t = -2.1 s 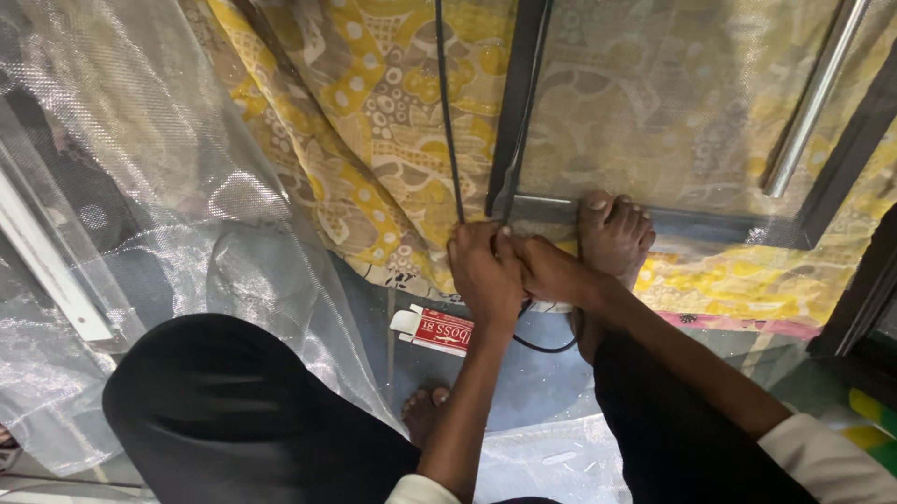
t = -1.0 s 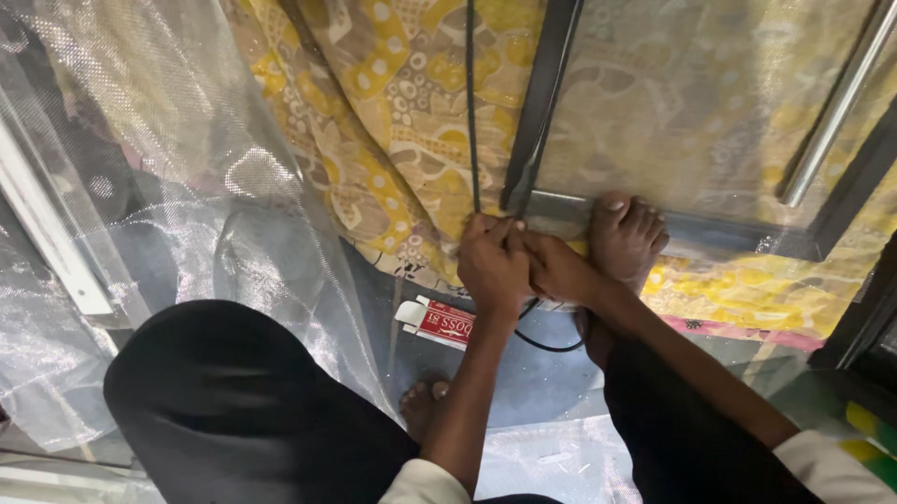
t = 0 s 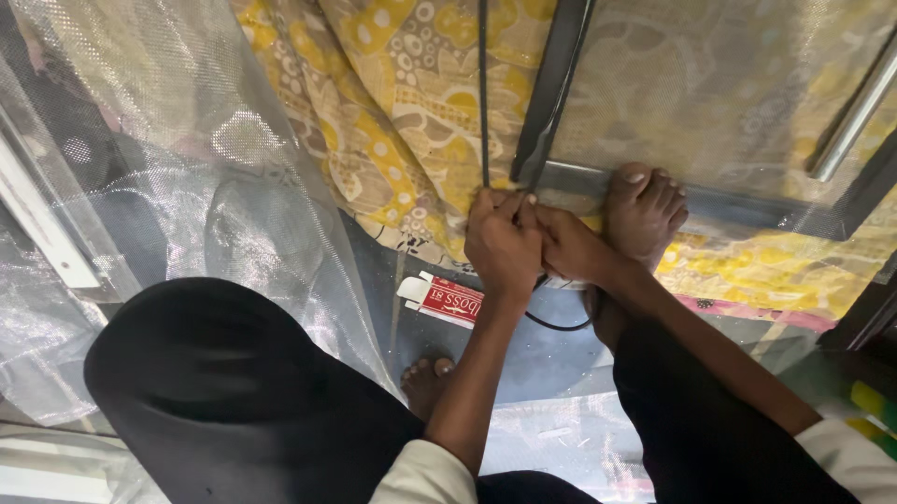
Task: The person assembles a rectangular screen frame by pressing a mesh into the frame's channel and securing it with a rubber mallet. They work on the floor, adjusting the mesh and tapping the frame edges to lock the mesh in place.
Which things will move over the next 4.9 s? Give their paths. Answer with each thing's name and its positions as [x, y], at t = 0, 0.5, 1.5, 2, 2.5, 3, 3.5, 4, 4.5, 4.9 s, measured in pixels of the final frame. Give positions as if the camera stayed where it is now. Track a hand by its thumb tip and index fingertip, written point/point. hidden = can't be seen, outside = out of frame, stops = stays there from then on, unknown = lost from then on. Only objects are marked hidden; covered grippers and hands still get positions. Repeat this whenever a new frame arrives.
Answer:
steel hammer: [858, 108] [858, 108] [858, 108] [858, 108] [858, 108] [858, 108] [858, 108] outside outside [875, 345]
black rubber spline cord: [485, 133] [485, 139] [473, 163] [474, 163] [475, 163] [470, 172] [498, 143] outside stops
left hand: [529, 200]/[525, 196] [528, 200]/[524, 195] [521, 225]/[517, 215] [522, 218]/[508, 222] [525, 214]/[511, 220] [523, 217]/[517, 208] [528, 203]/[519, 206] [558, 170]/[520, 138] [554, 168]/[517, 133] [544, 166]/[516, 139]
right hand: [531, 231]/[520, 231] [530, 236]/[521, 235] [532, 253]/[523, 247] [530, 257]/[519, 252] [538, 252]/[521, 250] [541, 249]/[523, 246] [543, 259]/[529, 249] [859, 102]/outside [775, 237]/[807, 214] [608, 208]/[618, 179]

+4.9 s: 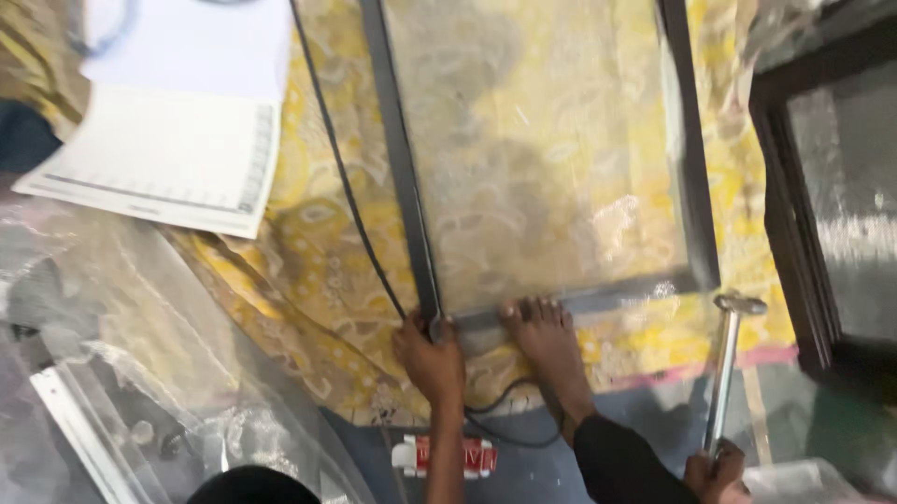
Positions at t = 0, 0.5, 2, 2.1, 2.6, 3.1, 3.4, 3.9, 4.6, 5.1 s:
steel hammer: [725, 371] [741, 313] [692, 382] stops
left hand: [448, 324]/[420, 313] [445, 321]/[416, 313] [398, 311]/[381, 317] [307, 290]/[294, 293] [409, 270]/[400, 275] [422, 275]/[406, 278] [405, 276]/[402, 279] stops
right hand: [519, 331]/[513, 308] [511, 321]/[511, 302] [679, 232]/[718, 225] [675, 234]/[717, 228] [679, 241]/[713, 235] [681, 241]/[720, 232] [679, 242]/[715, 235] [681, 240]/[716, 235] [681, 239]/[717, 234] [675, 225]/[717, 227]

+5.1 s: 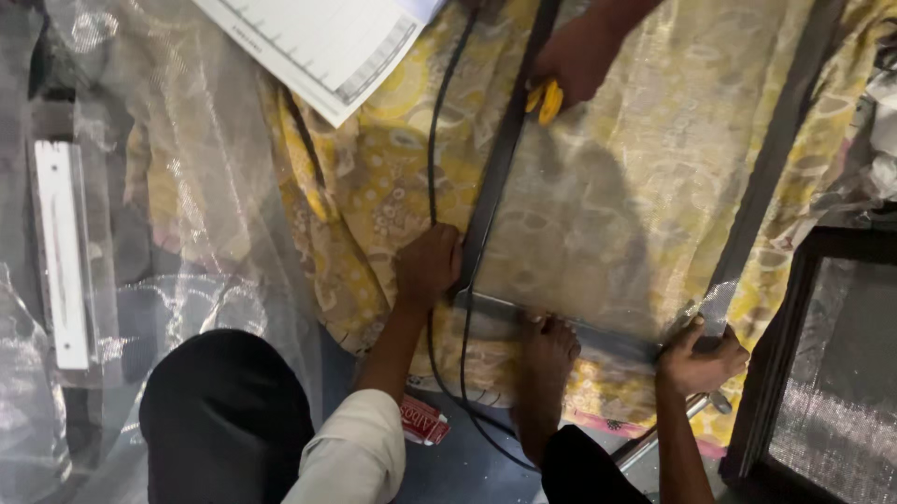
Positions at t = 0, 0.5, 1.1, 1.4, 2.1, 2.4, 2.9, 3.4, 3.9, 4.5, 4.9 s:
left hand: [455, 236]/[451, 234] [457, 243]/[451, 240] [459, 254]/[448, 246] [457, 245]/[452, 241] [460, 236]/[455, 237] stops

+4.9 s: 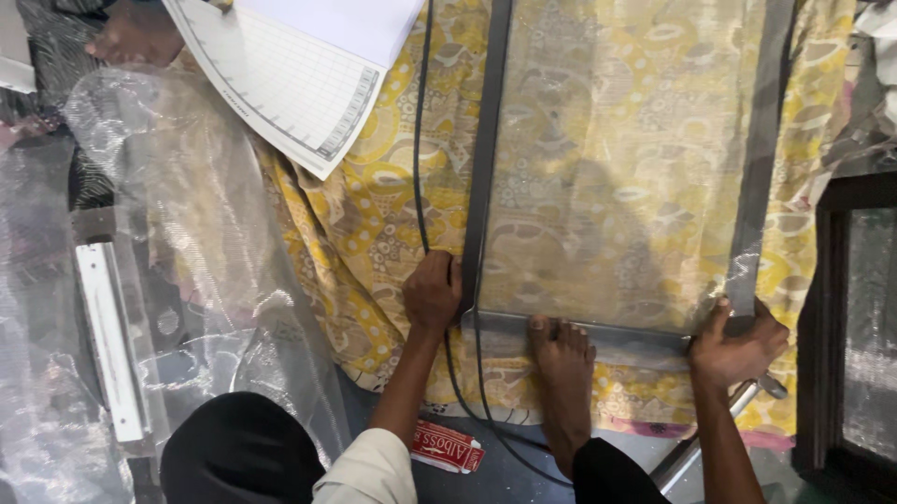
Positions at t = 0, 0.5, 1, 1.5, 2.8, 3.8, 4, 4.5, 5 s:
dark rectangular screen frame with mesh: [622, 165] [622, 165] [622, 165] [622, 165] [664, 195] [621, 149] [632, 142] [644, 145] hidden
black rubber spline cord: [416, 175] [416, 175] [416, 175] [416, 175] [433, 224] [496, 244] [503, 246] [517, 268] [482, 236]
left hand: [457, 257]/[449, 264] [456, 258]/[450, 263] [457, 256]/[450, 265] [459, 257]/[450, 265] [445, 254]/[445, 257] [501, 239]/[509, 247] [507, 240]/[519, 250] [531, 276]/[533, 283] [496, 243]/[498, 241]
right hand: [723, 302]/[755, 308] [723, 310]/[754, 307] [725, 311]/[756, 309] [721, 310]/[755, 309] [819, 267]/[803, 294] [731, 213]/[723, 240] [732, 216]/[723, 238] [749, 219]/[714, 231] [696, 235]/[684, 241]

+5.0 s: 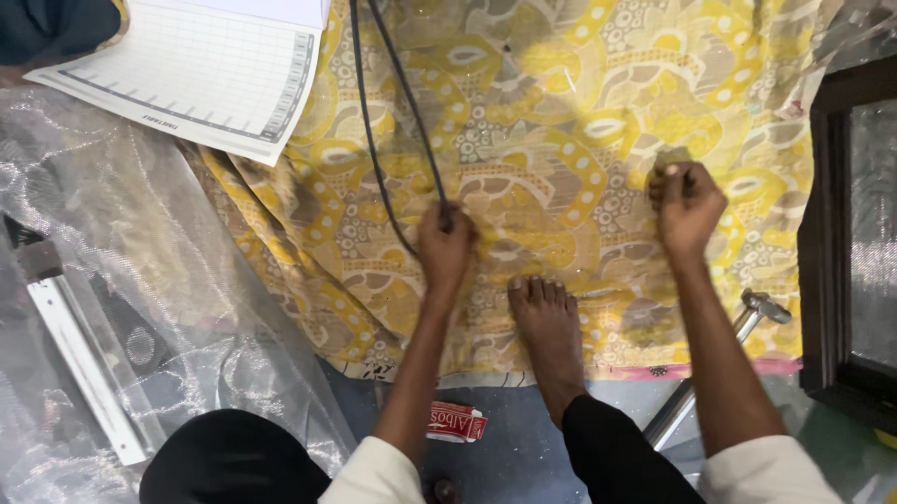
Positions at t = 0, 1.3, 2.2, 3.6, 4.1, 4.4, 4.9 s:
black rubber spline cord: [442, 203] outside stops
small flat grey piece: [673, 158] [639, 180] [666, 173] hidden hidden hidden hidden
left hand: [460, 207]/[461, 205] [379, 211]/[367, 198] [490, 151]/[505, 125] [616, 275]/[609, 276] [631, 285]/[613, 282] [611, 303]/[591, 296] [555, 354]/[545, 342]
right hand: [674, 164]/[662, 172] [643, 183]/[656, 177] [650, 191]/[667, 180] [531, 287]/[590, 276] [514, 258]/[547, 254] [529, 280]/[544, 273] [533, 280]/[540, 274]

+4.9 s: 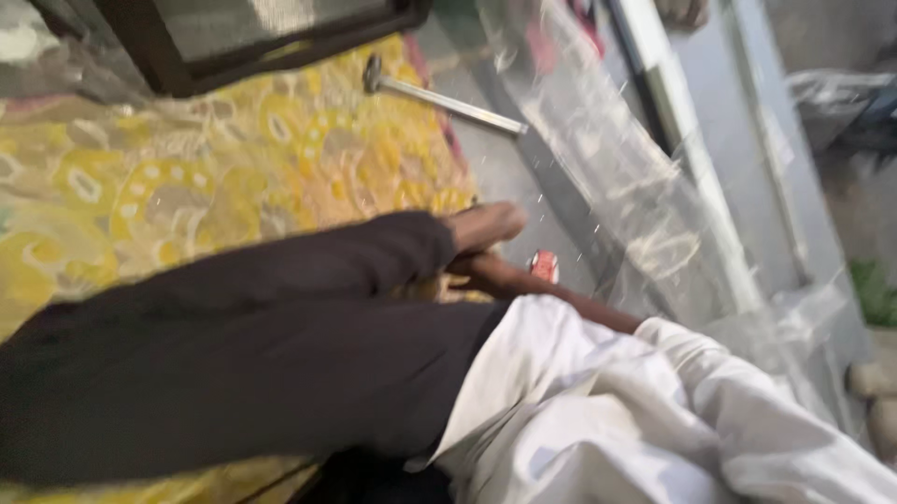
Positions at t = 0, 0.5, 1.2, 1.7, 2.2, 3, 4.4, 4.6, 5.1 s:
left hand: [495, 225]/[486, 234] [448, 242]/[443, 247] [355, 340]/[348, 338] [353, 323]/[344, 319] [359, 340]/[348, 331] [350, 343]/[333, 342] [181, 489]/[155, 499] outside outside
right hand: [446, 270]/[435, 262] [447, 255]/[438, 246] [356, 127]/[350, 114] [269, 81]/[277, 76] [357, 116]/[342, 106] [88, 502]/[101, 472] outside outside outside

